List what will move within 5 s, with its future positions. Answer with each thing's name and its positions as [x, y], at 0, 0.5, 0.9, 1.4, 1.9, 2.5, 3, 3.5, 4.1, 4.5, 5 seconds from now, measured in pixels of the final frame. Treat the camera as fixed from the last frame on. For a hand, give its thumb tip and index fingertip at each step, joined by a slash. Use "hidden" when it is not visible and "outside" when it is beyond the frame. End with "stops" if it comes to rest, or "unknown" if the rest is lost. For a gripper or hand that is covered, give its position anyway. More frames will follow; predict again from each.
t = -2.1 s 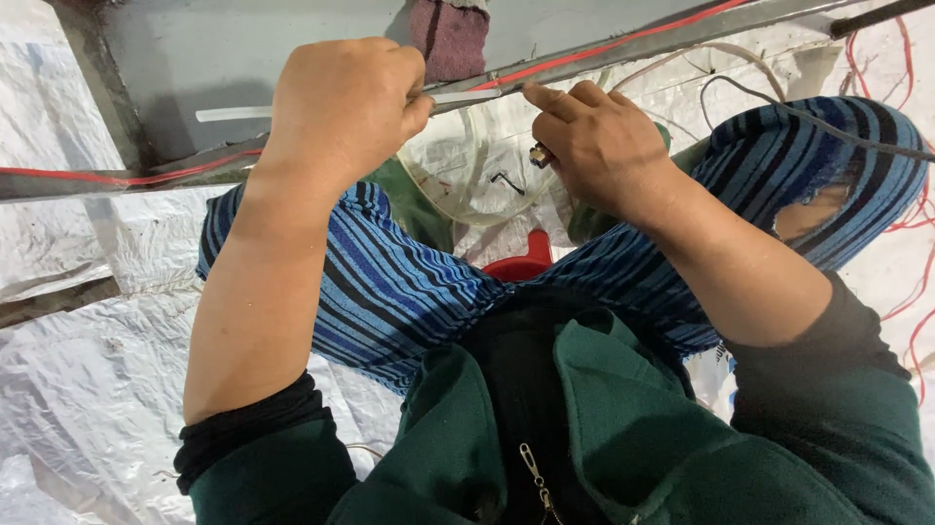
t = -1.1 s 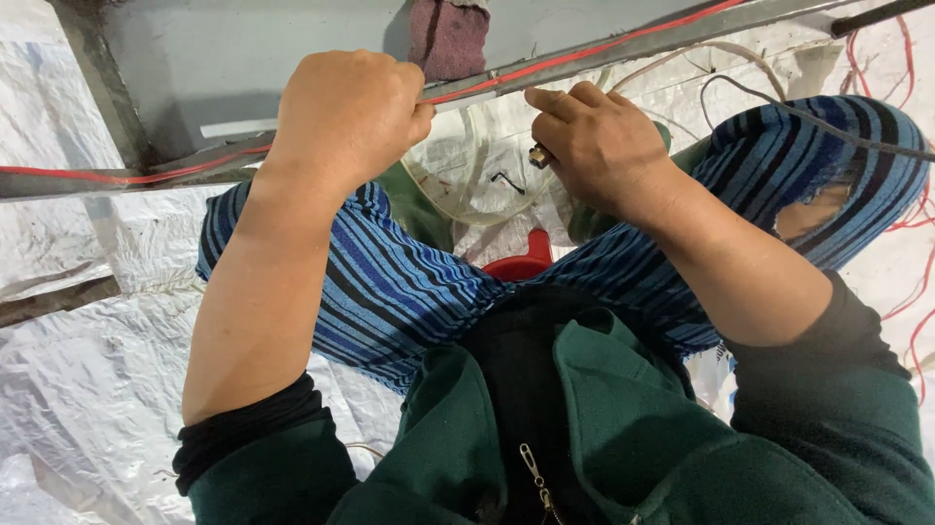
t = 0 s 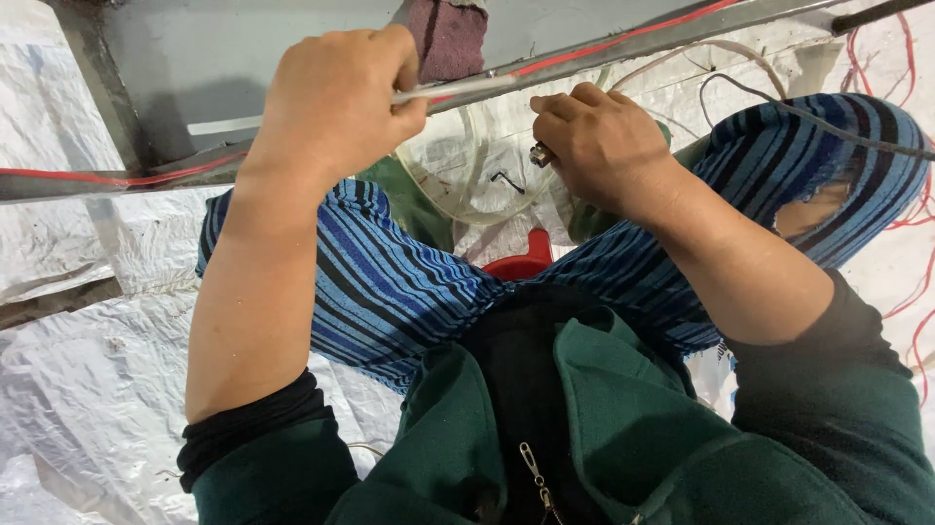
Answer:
translucent white glue stick: [352, 105] [346, 97] [346, 99] [345, 105] [344, 111] [348, 113] [349, 125] [353, 127] [357, 131] [361, 136] [337, 112]
yellow lighter with metal top: [542, 155] [543, 156] [543, 158] [542, 157] [542, 159] [544, 159] [544, 161] [544, 165] [546, 171] stops
left hand: [408, 97]/[396, 87] [403, 83]/[388, 70] [401, 91]/[387, 81] [409, 96]/[397, 93] [405, 101]/[396, 98] [407, 95]/[389, 93] [403, 108]/[382, 114] [410, 116]/[398, 120] [426, 122]/[399, 125] [430, 126]/[400, 132] [398, 90]/[374, 98]
right hand: [544, 141]/[546, 128] [548, 140]/[547, 130] [547, 141]/[548, 132] [548, 144]/[545, 130] [548, 146]/[544, 128] [549, 147]/[548, 133] [551, 150]/[546, 133] [554, 154]/[545, 137] [556, 158]/[548, 144] stops

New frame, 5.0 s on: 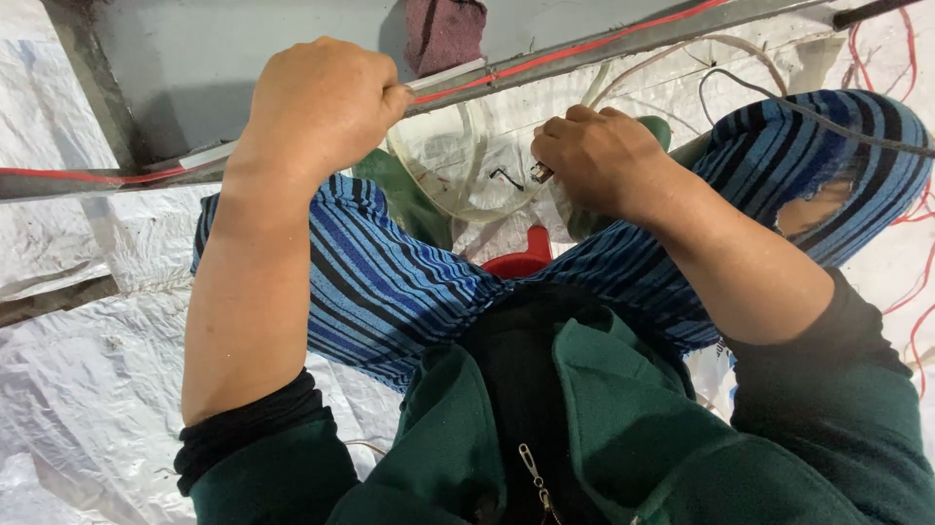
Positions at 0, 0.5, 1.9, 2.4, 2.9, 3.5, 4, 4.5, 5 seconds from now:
translucent white glue stick: [333, 112] [343, 112] [346, 58] [563, 0] [561, 5] [561, 6] [560, 9] [576, 18] [608, 70]
yellow lighter with metal top: [542, 172] [543, 173] [482, 69] [583, 4] [557, 41] [559, 36] [568, 36] [613, 23] [546, 95]
left hand: [394, 90]/[370, 98] [401, 92]/[380, 98] [416, 48]/[417, 49] [462, 46]/[467, 18] [445, 116]/[447, 118] [440, 127]/[449, 107] [443, 125]/[451, 108] [439, 124]/[455, 93] [437, 120]/[449, 99]
right hand: [552, 157]/[549, 147] [558, 159]/[548, 147] [482, 81]/[476, 48] [539, 21]/[541, 15] [527, 47]/[527, 35] [533, 40]/[537, 33] [530, 38]/[529, 30] [552, 33]/[553, 24] [530, 94]/[519, 73]

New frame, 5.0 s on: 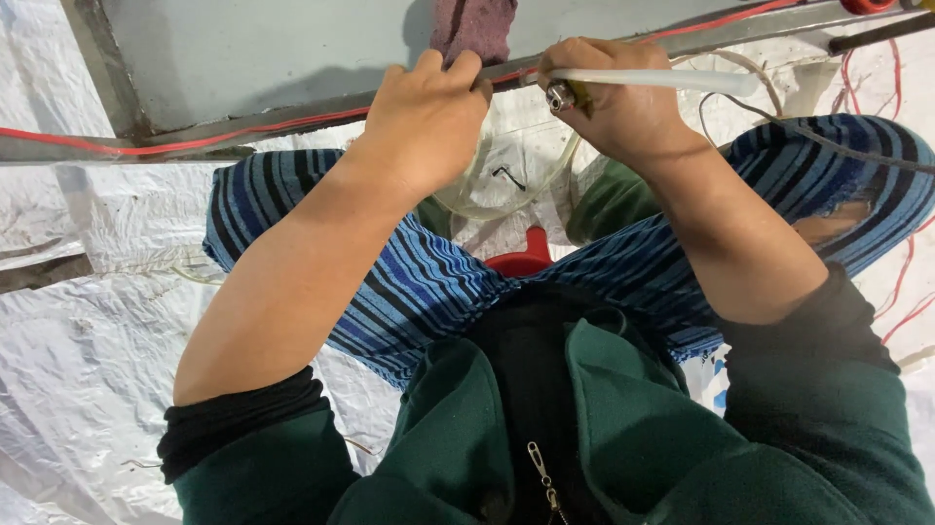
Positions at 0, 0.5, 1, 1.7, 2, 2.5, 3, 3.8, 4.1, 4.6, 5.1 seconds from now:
translucent white glue stick: [636, 77] [633, 30] [653, 24] [684, 22] [694, 33] [664, 31] [653, 35] [667, 18] [645, 21] outside outside
yellow lighter with metal top: [571, 96] [589, 69] [620, 61] [609, 64] [590, 66] [581, 76] [574, 84] [620, 55] [625, 52] [688, 22] [688, 22]
left hand: [455, 113]/[468, 92] [458, 114]/[470, 92] [458, 113]/[471, 94] [455, 115]/[468, 95] [457, 117]/[467, 98] [458, 118]/[465, 102] [458, 116]/[464, 104] [457, 118]/[466, 106] [469, 123]/[470, 94] [543, 66]/[546, 14] [536, 37]/[550, 24]
right hand: [553, 95]/[548, 72] [559, 65]/[556, 51] [571, 52]/[570, 41] [563, 53]/[569, 43] [556, 58]/[559, 45] [550, 67]/[553, 54] [550, 73]/[550, 61] [571, 47]/[575, 35] [579, 46]/[580, 37] [640, 9]/[635, 3] [638, 7]/[635, 2]

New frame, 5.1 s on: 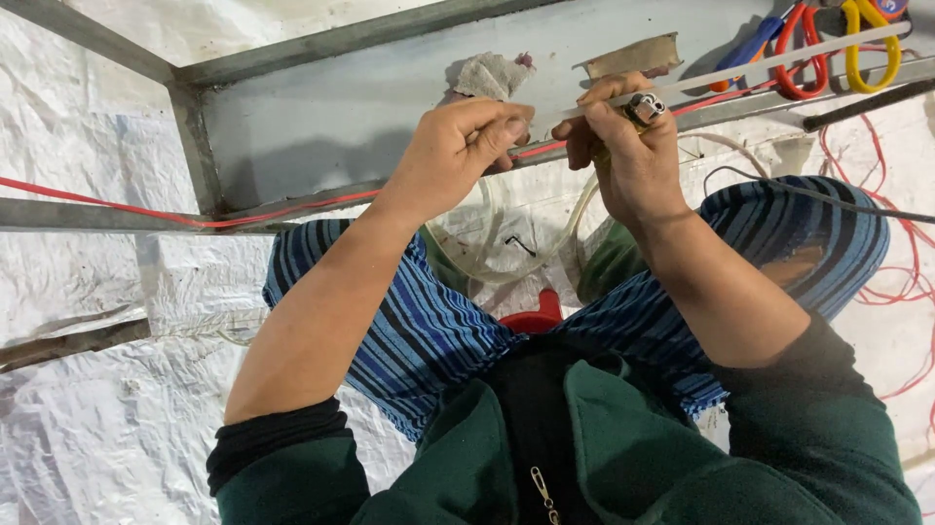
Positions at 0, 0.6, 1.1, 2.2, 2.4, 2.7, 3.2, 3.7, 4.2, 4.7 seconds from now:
translucent white glue stick: [707, 79] [698, 78] [699, 77] [709, 98] [707, 93] [709, 98] [679, 81] [656, 82] [653, 82] [694, 89]
left hand: [519, 131]/[530, 121] [524, 140]/[523, 143] [512, 116]/[523, 126] [516, 138]/[509, 159] [505, 113]/[523, 151] [516, 131]/[526, 159] [520, 136]/[518, 155] [520, 142]/[515, 144] [515, 112]/[500, 158] [518, 125]/[509, 135]
right hand: [595, 108]/[592, 104] [587, 115]/[585, 114] [599, 109]/[594, 104] [584, 130]/[580, 124] [592, 126]/[592, 113] [587, 131]/[582, 122] [614, 110]/[594, 106] [610, 105]/[590, 108] [612, 100]/[593, 105] [607, 109]/[592, 102]

